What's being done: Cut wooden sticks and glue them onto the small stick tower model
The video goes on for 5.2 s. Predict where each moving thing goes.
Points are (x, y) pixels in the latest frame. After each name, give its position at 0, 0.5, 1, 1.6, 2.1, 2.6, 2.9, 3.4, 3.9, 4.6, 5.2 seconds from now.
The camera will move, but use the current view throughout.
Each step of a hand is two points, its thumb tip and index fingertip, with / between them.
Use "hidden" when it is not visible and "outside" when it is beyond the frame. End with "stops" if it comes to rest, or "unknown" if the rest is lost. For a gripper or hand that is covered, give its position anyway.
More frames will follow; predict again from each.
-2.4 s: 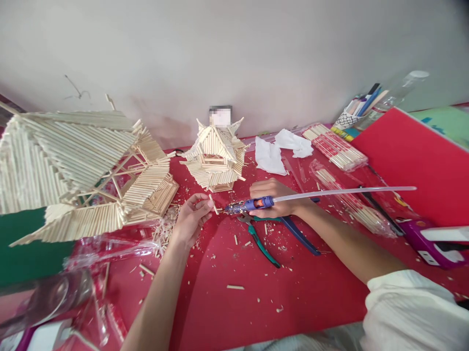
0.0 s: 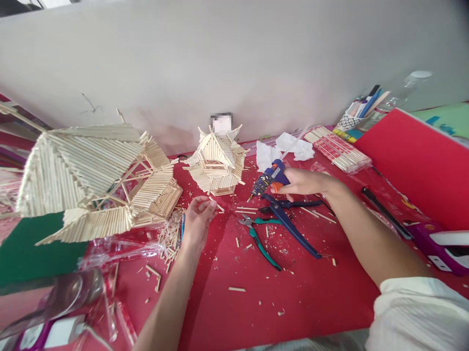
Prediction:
short wooden stick: (217, 205) (230, 217) (231, 256) (237, 250) (242, 241) (225, 205) (227, 198) (223, 194) stops
left hand: (217, 203)/(207, 200) (231, 218)/(218, 211) (228, 254)/(219, 229) (238, 251)/(229, 227) (244, 242)/(234, 223) (225, 204)/(214, 202) (225, 198)/(214, 200) (222, 192)/(213, 197) stops
right hand: (272, 195)/(284, 196) (267, 191)/(275, 189) (246, 214)/(227, 210) (238, 223)/(238, 223) (243, 220)/(245, 221) (260, 213)/(263, 213) (262, 224)/(267, 223) (278, 244)/(282, 243) (281, 250)/(286, 250) (284, 257)/(288, 258) (285, 259)/(288, 260)

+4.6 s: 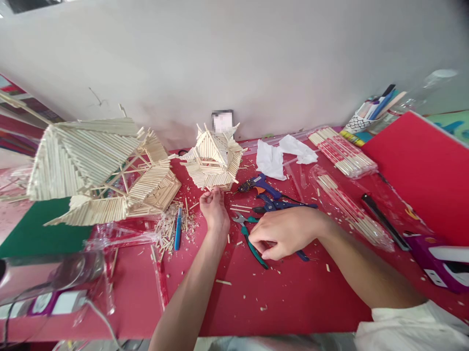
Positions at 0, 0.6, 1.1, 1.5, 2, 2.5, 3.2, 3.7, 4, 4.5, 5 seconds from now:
left hand: (217, 187)/(209, 195) (217, 186)/(209, 194) (218, 187)/(210, 194) (219, 186)/(211, 193) (220, 186)/(212, 193) (221, 185)/(214, 192) (219, 185)/(211, 192) (219, 186)/(211, 192) (219, 186)/(211, 192) (219, 187)/(211, 192) (202, 193)/(193, 195)
right hand: (269, 255)/(272, 257) (269, 257)/(271, 259) (269, 258)/(271, 259) (269, 258)/(271, 258) (268, 258)/(271, 260) (268, 258)/(270, 260) (267, 259)/(270, 259) (267, 259)/(270, 258) (267, 259)/(270, 259) (267, 259)/(270, 259) (258, 234)/(263, 233)

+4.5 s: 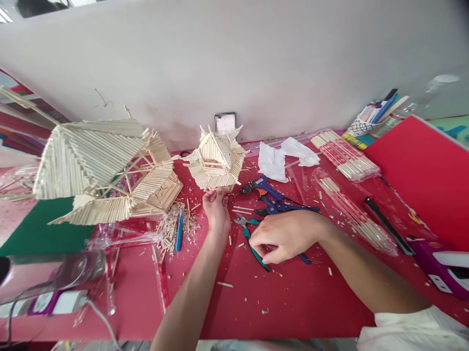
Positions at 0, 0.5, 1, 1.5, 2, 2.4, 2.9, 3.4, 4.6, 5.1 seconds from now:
left hand: (221, 188)/(213, 193) (204, 194)/(196, 196) (201, 188)/(202, 179) (202, 185)/(200, 175) (202, 186)/(201, 174) (199, 187)/(201, 176) (206, 188)/(207, 175) (207, 188)/(206, 180) (228, 225)/(208, 229) (232, 218)/(218, 222)
right hand: (269, 261)/(272, 261) (260, 236)/(266, 235) (239, 188)/(236, 184) (224, 184)/(233, 181) (225, 184)/(231, 179) (237, 174)/(238, 169) (237, 172)/(238, 168) (236, 168)/(236, 165) (227, 234)/(222, 228) (230, 224)/(231, 226)

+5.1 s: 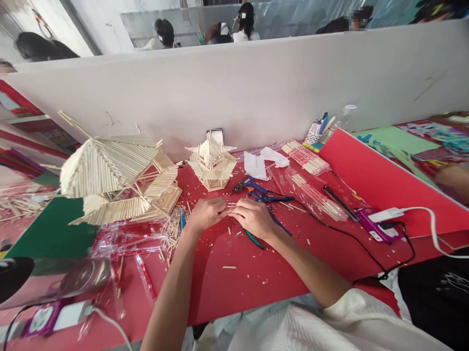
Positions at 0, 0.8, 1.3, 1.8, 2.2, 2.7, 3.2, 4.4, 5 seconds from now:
left hand: (231, 208)/(219, 214) (208, 196)/(209, 197) (208, 199)/(207, 198) (222, 211)/(233, 208) (224, 212)/(229, 214) (230, 210)/(231, 210) (231, 212)/(238, 209) (246, 213)/(248, 210) (244, 210)/(244, 212)
right hand: (230, 213)/(230, 216) (241, 205)/(239, 210) (245, 209)/(246, 209) (241, 227)/(241, 214) (241, 226)/(242, 215) (245, 210)/(238, 208) (239, 206)/(233, 203) (254, 205)/(253, 202) (261, 210)/(261, 194)

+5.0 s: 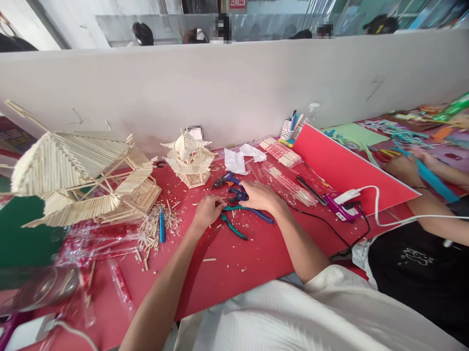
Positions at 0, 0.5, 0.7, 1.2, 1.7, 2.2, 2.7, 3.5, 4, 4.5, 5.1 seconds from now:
blue-handled cutters: (246, 200) (264, 202) (265, 201) (253, 207) (240, 212) (241, 211) (257, 204) (261, 205) (262, 206) (262, 197) (262, 197)
short wooden stick: (222, 202) (204, 193) (190, 183) (218, 199) (222, 199) hidden hidden hidden hidden hidden hidden
left hand: (224, 204)/(225, 207) (208, 192)/(205, 197) (195, 186)/(193, 191) (216, 192)/(211, 198) (225, 204)/(227, 205) (210, 188)/(208, 193) (219, 213)/(222, 215) (224, 211)/(225, 216) (206, 214)/(209, 217) (214, 217)/(216, 219) (190, 210)/(192, 210)
right hand: (240, 202)/(240, 187) (259, 196)/(259, 187) (260, 198)/(259, 185) (243, 206)/(234, 189) (233, 209)/(225, 197) (233, 209)/(226, 195) (249, 201)/(244, 186) (254, 202)/(248, 187) (250, 202)/(243, 191) (238, 208)/(227, 205) (239, 208)/(226, 207)

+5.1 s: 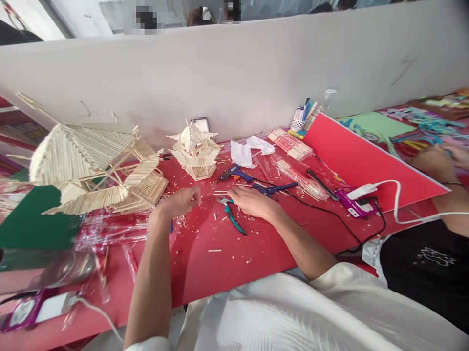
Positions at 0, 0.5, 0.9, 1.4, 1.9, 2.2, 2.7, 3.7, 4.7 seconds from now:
left hand: (196, 202)/(197, 202) (177, 193)/(173, 200) (179, 198)/(171, 203) (167, 212)/(162, 215) (171, 203)/(170, 205) (168, 203)/(170, 203) (165, 201)/(171, 199) (170, 198)/(176, 194) (187, 191)/(195, 187)
right hand: (244, 201)/(231, 200) (241, 200)/(231, 198) (240, 201)/(231, 199) (242, 201)/(230, 197) (241, 201)/(230, 198) (241, 201)/(228, 197) (241, 201)/(230, 198) (240, 202)/(224, 195) (220, 197)/(217, 199)

